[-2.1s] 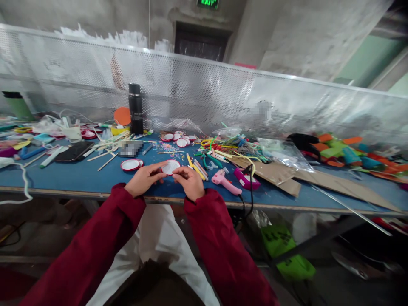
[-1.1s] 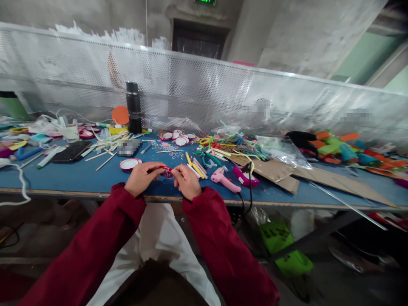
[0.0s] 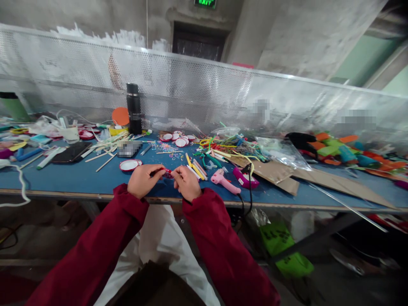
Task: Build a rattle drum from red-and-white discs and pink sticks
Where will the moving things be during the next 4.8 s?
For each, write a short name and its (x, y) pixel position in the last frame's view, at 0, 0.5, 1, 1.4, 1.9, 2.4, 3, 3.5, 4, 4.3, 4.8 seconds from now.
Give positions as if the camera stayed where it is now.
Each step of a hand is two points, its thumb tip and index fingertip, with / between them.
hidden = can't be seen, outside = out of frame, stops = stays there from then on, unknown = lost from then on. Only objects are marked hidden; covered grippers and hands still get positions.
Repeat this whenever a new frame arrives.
red-and-white disc: (168, 173) (167, 172) (168, 172) (169, 163) (168, 166) (169, 169) (162, 174) (163, 175) (163, 175) (166, 168) (165, 169)
left hand: (166, 171)/(167, 172) (166, 171)/(167, 171) (166, 171)/(167, 173) (166, 172)/(164, 157) (169, 177)/(165, 157) (170, 180)/(168, 160) (162, 169)/(165, 168) (162, 171)/(165, 169) (161, 172)/(164, 170) (167, 176)/(164, 154) (166, 175)/(162, 157)
right hand: (172, 171)/(173, 177) (172, 171)/(173, 177) (171, 172)/(173, 177) (173, 173)/(174, 172) (171, 175)/(174, 177) (172, 176)/(175, 180) (168, 179)/(168, 183) (169, 178)/(169, 183) (169, 179)/(168, 183) (169, 177)/(170, 180) (171, 178)/(170, 161)

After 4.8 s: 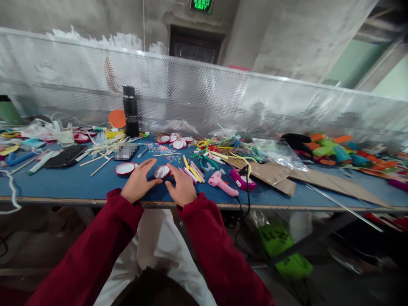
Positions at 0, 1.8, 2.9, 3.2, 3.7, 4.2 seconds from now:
red-and-white disc: (124, 168) (124, 168) (124, 168) (123, 166) (118, 164) (132, 164)
right hand: (168, 181)/(167, 164) (164, 184)/(165, 178) (146, 163)/(146, 161) (141, 168)/(140, 165) (148, 182)/(146, 179) (155, 193)/(153, 189)

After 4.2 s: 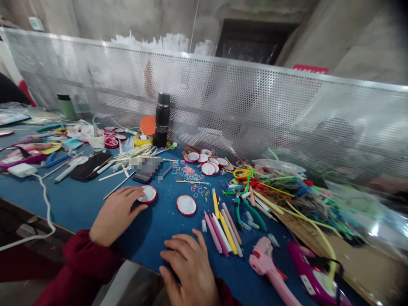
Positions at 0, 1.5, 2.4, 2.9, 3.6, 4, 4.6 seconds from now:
red-and-white disc: (186, 205) (186, 205) (186, 205) (186, 205) (165, 196) stops
short pale stick: hidden (186, 239) (167, 217) (171, 215) (181, 210) (173, 205) hidden
left hand: (144, 201)/(145, 194) (181, 244)/(177, 255) (167, 219)/(169, 217) (162, 211)/(166, 204) (179, 233)/(181, 208) (168, 214)/(171, 195) (177, 236)/(183, 233)
right hand: (161, 267)/(159, 256) (194, 233)/(184, 232) (166, 226)/(170, 229) (176, 224)/(176, 210) (188, 220)/(188, 218) (180, 218)/(180, 214) (171, 228)/(170, 229)

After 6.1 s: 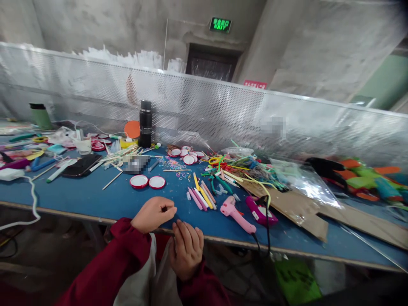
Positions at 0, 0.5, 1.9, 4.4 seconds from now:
right hand: (177, 238)/(173, 224) (177, 238)/(174, 224) (203, 192)/(203, 194) (242, 228)/(240, 220)

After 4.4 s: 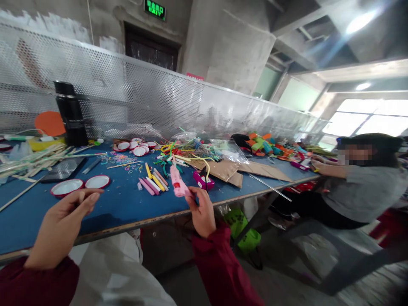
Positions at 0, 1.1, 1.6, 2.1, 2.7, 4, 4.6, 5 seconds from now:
pink hot glue gun: (179, 183) (200, 184) (196, 188) (184, 189) (181, 194) (175, 195) stops
short pale stick: hidden hidden hidden (131, 170) (112, 182) (101, 181) stops
right hand: (187, 196)/(186, 189) (199, 201)/(198, 197) (195, 202)/(195, 199) (187, 201)/(188, 196) (191, 200)/(189, 195) (142, 205)/(140, 202) (150, 191)/(148, 191) (152, 188)/(152, 190)

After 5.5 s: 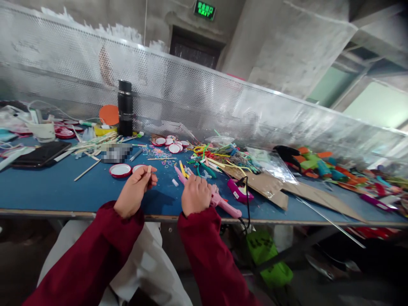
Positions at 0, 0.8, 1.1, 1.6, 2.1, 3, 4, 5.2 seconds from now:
short pale stick: (149, 171) (154, 169) (159, 170) (159, 174) (162, 178) stops
pink marker pen: (180, 175) (178, 168) (180, 172) (184, 175) (180, 188) (177, 187) stops
left hand: (154, 171)/(155, 170) (161, 174)/(160, 174) (163, 176)/(165, 179) (165, 179)/(166, 183) (167, 183)/(165, 190) stops
right hand: (192, 179)/(190, 180) (186, 169)/(184, 166) (183, 169)/(182, 172) (185, 171)/(180, 169) (174, 180)/(174, 178) (174, 181)/(175, 183) stops

